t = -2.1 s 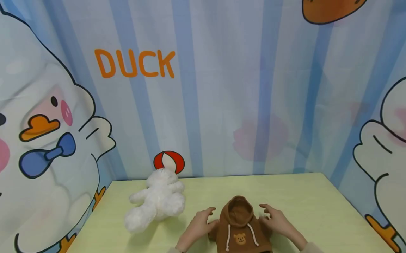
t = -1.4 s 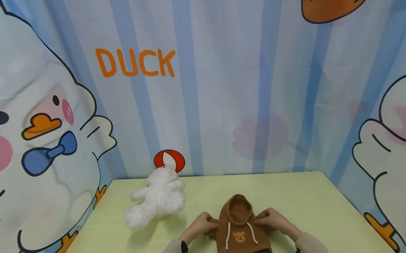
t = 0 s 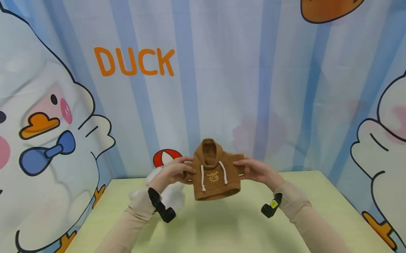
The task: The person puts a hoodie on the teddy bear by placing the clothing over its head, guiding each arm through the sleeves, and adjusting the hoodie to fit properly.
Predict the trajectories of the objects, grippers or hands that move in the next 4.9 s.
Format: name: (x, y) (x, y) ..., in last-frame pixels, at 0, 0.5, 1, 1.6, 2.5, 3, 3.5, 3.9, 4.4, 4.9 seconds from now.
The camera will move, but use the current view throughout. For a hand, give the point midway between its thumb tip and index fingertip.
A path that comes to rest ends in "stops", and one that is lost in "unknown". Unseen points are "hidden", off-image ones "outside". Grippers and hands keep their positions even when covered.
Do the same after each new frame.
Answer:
small brown hoodie: (214, 172) (159, 170) (156, 184) (162, 184) (219, 194) (222, 195) (223, 196) (222, 196) (222, 175) (217, 153)
white teddy bear: (166, 198) (166, 198) (166, 198) (158, 205) (227, 219) (226, 215) stops
left hand: (195, 162) (145, 162) (140, 182) (143, 184) (193, 187) (197, 185) (214, 204) (207, 203) (208, 170) (206, 153)
right hand: (229, 158) (180, 156) (178, 172) (180, 175) (237, 185) (239, 183) (232, 198) (234, 197) (230, 164) (227, 148)

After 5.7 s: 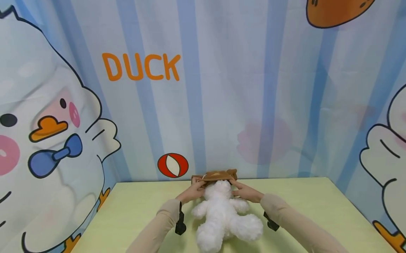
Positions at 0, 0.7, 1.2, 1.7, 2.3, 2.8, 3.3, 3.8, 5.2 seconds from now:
small brown hoodie: (219, 176) (220, 167) (215, 169) (211, 171) (207, 198) (203, 181) (209, 179) (214, 178) (223, 174)
left hand: (207, 179) (208, 169) (209, 167) (208, 168) (212, 183) (211, 177) (210, 179) (211, 179) (216, 186)
right hand: (227, 181) (231, 166) (229, 173) (230, 177) (235, 180) (233, 176) (233, 180) (233, 180) (230, 185)

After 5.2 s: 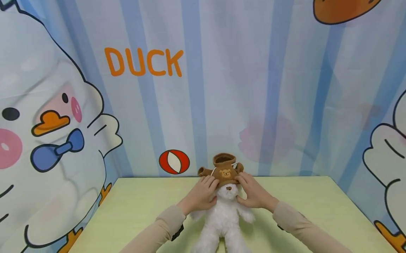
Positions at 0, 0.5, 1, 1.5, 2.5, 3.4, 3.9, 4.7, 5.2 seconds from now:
small brown hoodie: (225, 171) (222, 176) (222, 186) (225, 190) (222, 186) (221, 189) (222, 192) (224, 191) (226, 192)
white teddy bear: (223, 216) (223, 219) (225, 223) (226, 226) (225, 219) (224, 221) (225, 222) (227, 222) (229, 222)
left hand: (217, 184) (217, 189) (219, 196) (222, 196) (208, 195) (210, 195) (209, 198) (213, 189) (214, 191)
right hand: (231, 182) (231, 185) (230, 193) (231, 197) (233, 192) (229, 193) (230, 196) (230, 190) (234, 191)

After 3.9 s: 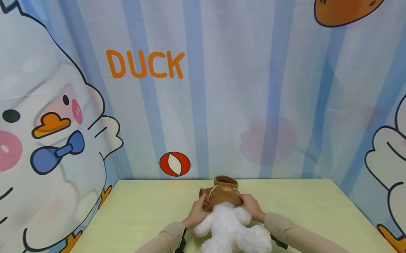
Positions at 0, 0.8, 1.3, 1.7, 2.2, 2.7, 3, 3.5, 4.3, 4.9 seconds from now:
small brown hoodie: (223, 194) (225, 194) (227, 194) (225, 196) (227, 197) (228, 201) (229, 203) (229, 200) (229, 205) (230, 206)
left hand: (210, 201) (214, 192) (215, 194) (213, 200) (218, 192) (219, 197) (221, 198) (222, 197) (219, 200) (216, 202)

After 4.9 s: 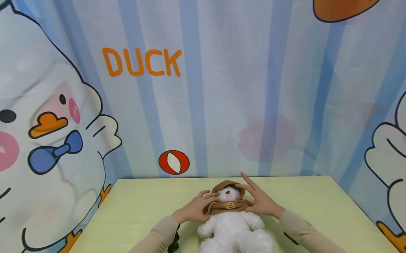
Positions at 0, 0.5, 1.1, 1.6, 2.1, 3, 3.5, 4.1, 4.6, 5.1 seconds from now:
small brown hoodie: (228, 204) (228, 203) (225, 175) (227, 187) (226, 193) (227, 197) (228, 197) (229, 199) (229, 201) (230, 203)
white teddy bear: (232, 226) (227, 226) (233, 210) (233, 213) (233, 223) stops
left hand: (215, 200) (219, 193) (229, 178) (219, 182) (225, 201) (222, 193) (223, 201) (222, 195) (220, 200) (220, 198)
right hand: (236, 192) (237, 188) (231, 170) (233, 185) (232, 200) (230, 192) (228, 198) (232, 198) stops

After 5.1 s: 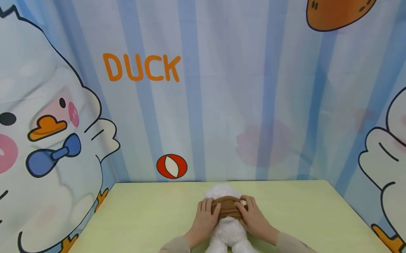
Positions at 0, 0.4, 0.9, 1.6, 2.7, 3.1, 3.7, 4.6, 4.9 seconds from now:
small brown hoodie: (227, 207) (227, 203) (227, 196) (229, 183) (225, 188) (223, 193) (227, 194) (227, 198) (229, 205)
white teddy bear: (228, 227) (228, 223) (227, 216) (226, 201) (229, 209) (236, 213) (230, 216) (231, 219) (231, 229)
left hand: (218, 202) (213, 196) (211, 193) (209, 192) (213, 201) (213, 204) (214, 197) (223, 205) (218, 206)
right hand: (231, 201) (236, 201) (241, 199) (241, 193) (243, 202) (248, 205) (240, 202) (234, 214) (239, 217)

